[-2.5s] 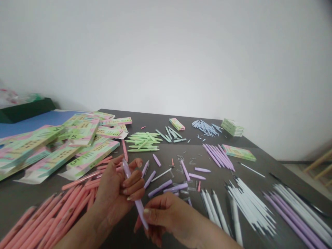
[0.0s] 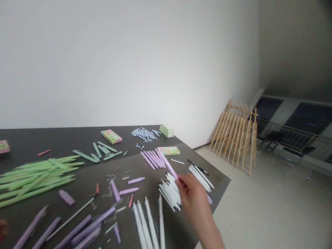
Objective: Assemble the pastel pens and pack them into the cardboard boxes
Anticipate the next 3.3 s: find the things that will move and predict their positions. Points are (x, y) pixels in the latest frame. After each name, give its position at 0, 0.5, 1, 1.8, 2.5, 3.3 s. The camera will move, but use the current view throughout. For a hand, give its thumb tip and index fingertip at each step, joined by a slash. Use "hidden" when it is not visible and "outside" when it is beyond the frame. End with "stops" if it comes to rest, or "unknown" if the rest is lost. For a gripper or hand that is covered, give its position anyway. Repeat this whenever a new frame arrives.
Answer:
purple pen: (169, 167) (195, 194) (194, 195) (192, 196) stops
purple pen barrel: (87, 239) (87, 239) (87, 239) outside (42, 245) outside
right hand: (177, 182)/(174, 183) (201, 204)/(200, 199) (197, 202)/(198, 194) outside outside (124, 204)/(117, 210)

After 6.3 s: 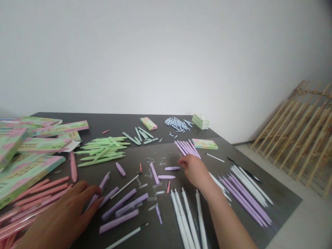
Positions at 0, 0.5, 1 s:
right hand: (185, 165)/(178, 164) (176, 182)/(168, 182) (166, 189)/(162, 193)

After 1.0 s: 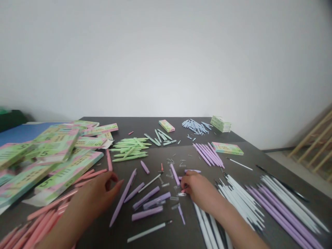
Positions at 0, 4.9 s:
right hand: (188, 190)/(184, 193) (193, 177)/(187, 173)

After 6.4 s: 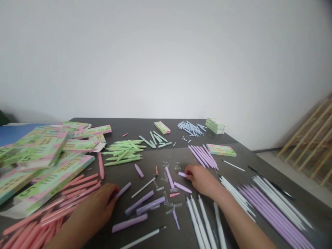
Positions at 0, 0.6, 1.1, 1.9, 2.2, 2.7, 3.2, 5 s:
short purple pen tip section: (183, 175) (182, 172) (180, 178) (179, 180) (176, 179) (173, 183) (172, 190) hidden
purple pen barrel with clip: (151, 205) (151, 205) (151, 205) (151, 205) (151, 205) (151, 205) (152, 205) (111, 212)
left hand: (117, 194)/(119, 198) (124, 195)/(121, 192) (125, 192)/(123, 176) (126, 192)/(129, 177) (120, 193)/(127, 185) (120, 193)/(127, 188) (137, 212)/(144, 207) (128, 183)/(128, 190)
right hand: (189, 176)/(187, 178) (188, 176)/(186, 177) (181, 180)/(179, 183) (179, 184)/(177, 183) (178, 185)/(177, 184) (175, 186)/(175, 187) (177, 191)/(174, 191) outside

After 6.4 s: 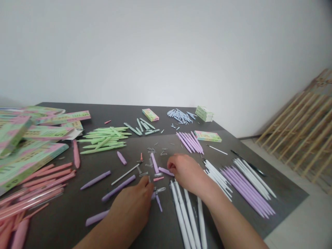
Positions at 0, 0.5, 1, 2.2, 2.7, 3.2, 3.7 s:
purple pen barrel with clip: hidden (118, 185) (110, 182) (108, 183) (91, 170) (121, 187) (129, 192)
left hand: (146, 197)/(152, 196) (138, 191)/(133, 195) (134, 187)/(135, 184) (127, 182)/(128, 179) (115, 168)/(112, 166) (123, 188)/(128, 185) (125, 194)/(133, 194)
right hand: (174, 169)/(170, 171) (169, 182)/(162, 184) (165, 185)/(162, 189) (168, 162)/(159, 162) (169, 156)/(162, 154) (174, 153)/(171, 153) (174, 154)/(170, 154)

